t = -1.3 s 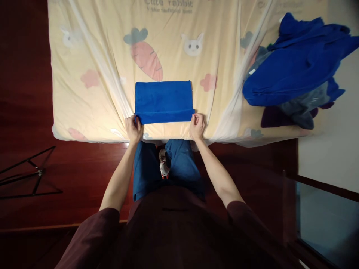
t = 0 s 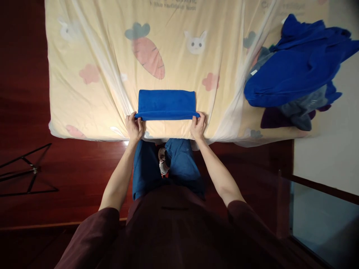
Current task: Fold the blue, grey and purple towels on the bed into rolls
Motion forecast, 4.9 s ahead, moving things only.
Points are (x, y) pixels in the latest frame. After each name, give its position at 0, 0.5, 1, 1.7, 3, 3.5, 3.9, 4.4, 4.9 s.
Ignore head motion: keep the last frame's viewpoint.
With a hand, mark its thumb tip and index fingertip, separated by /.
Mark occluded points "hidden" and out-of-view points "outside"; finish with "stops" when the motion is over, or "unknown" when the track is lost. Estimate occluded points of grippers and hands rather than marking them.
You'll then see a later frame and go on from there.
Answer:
blue towel: (167, 106) (166, 110) (166, 109) (167, 109) (167, 116) (167, 116) (167, 116) (168, 115) (168, 119)
left hand: (140, 118)/(136, 111) (139, 117)/(137, 112) (142, 119)/(141, 115) (150, 123)/(146, 114) (136, 118)/(138, 112) (136, 117)/(137, 114) (144, 121)/(144, 112) (143, 121)/(146, 110) (141, 124)/(146, 114)
right hand: (195, 117)/(195, 112) (195, 115)/(197, 112) (195, 116)/(192, 113) (191, 122)/(190, 113) (196, 115)/(196, 112) (196, 115)/(196, 112) (195, 117)/(190, 109) (196, 117)/(190, 110) (197, 124)/(197, 116)

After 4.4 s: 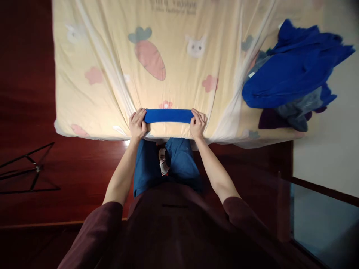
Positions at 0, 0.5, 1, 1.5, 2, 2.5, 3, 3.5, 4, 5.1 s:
blue towel: (168, 115) (169, 114) (166, 114) (168, 114) (168, 111) (153, 96) (72, 99) (75, 102) (65, 89) (65, 89)
left hand: (145, 121)/(148, 111) (143, 124)/(148, 115) (139, 119)/(145, 111) (149, 121)/(151, 115) (150, 123)/(154, 113) (138, 120)/(137, 111) (74, 124)/(72, 114) (79, 124)/(76, 115) (82, 148)/(57, 143) (137, 182)/(138, 176)
right hand: (195, 118)/(190, 111) (196, 124)/(196, 117) (188, 121)/(187, 124) (189, 114)/(190, 119) (185, 105)/(187, 104) (142, 92)/(148, 80) outside outside (31, 99)/(20, 62) (239, 124)/(243, 117)

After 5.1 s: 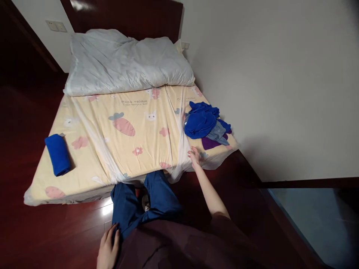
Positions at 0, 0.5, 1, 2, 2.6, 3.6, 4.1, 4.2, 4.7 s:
blue towel: (200, 123) (211, 103) (229, 69) (129, 209) (144, 206) (116, 225) (62, 266) outside (84, 230)

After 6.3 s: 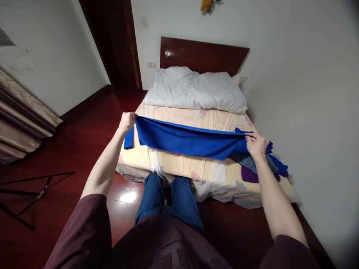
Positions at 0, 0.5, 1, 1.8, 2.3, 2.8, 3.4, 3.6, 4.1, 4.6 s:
blue towel: (185, 140) (178, 145) (176, 155) (174, 156) (174, 156) (175, 151) (178, 149) stops
right hand: (245, 136)/(244, 135) (220, 164)/(217, 162) (218, 176)/(215, 175) (211, 148)/(210, 147) (209, 145)/(210, 146) (212, 144)/(213, 142) (175, 147)/(177, 142) (185, 145)/(190, 141) (207, 147)/(213, 145) (207, 147)/(212, 144)

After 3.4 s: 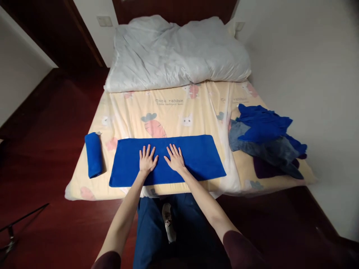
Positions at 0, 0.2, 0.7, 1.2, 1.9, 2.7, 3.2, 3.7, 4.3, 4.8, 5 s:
left hand: (158, 157)/(155, 147) (146, 151)/(140, 143) (134, 144)/(124, 139) (135, 144)/(124, 139) (135, 143)/(124, 138) (147, 147)/(140, 140) (149, 167)/(144, 159) (123, 177)/(115, 169) (131, 146)/(122, 141) (147, 254)/(145, 232) (149, 257)/(148, 238)
right hand: (165, 157)/(167, 147) (179, 149)/(183, 140) (207, 143)/(213, 137) (207, 143)/(213, 137) (183, 153)/(188, 144) (215, 164)/(219, 154) (215, 165)/(219, 156) (215, 165)/(218, 156) (216, 165)/(218, 156) (215, 165)/(219, 156) (211, 169)/(213, 160)

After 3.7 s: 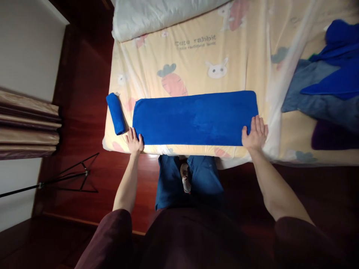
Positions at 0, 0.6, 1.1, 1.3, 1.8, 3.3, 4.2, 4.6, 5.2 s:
blue towel: (192, 120) (192, 120) (192, 120) (192, 120) (192, 120) (192, 120) (186, 121) (185, 121) (183, 122)
left hand: (141, 136)/(133, 129) (146, 106)/(137, 101) (164, 193)/(162, 179) (165, 195)/(165, 183) (197, 202)/(199, 193) (175, 192)/(179, 183) (186, 96)/(184, 95) (186, 90)/(183, 90) (186, 85)/(185, 89)
right hand: (246, 129)/(253, 117) (246, 129)/(253, 117) (246, 128)/(254, 117) (238, 132)/(243, 122) (183, 186)/(180, 177) (186, 140)/(185, 141) stops

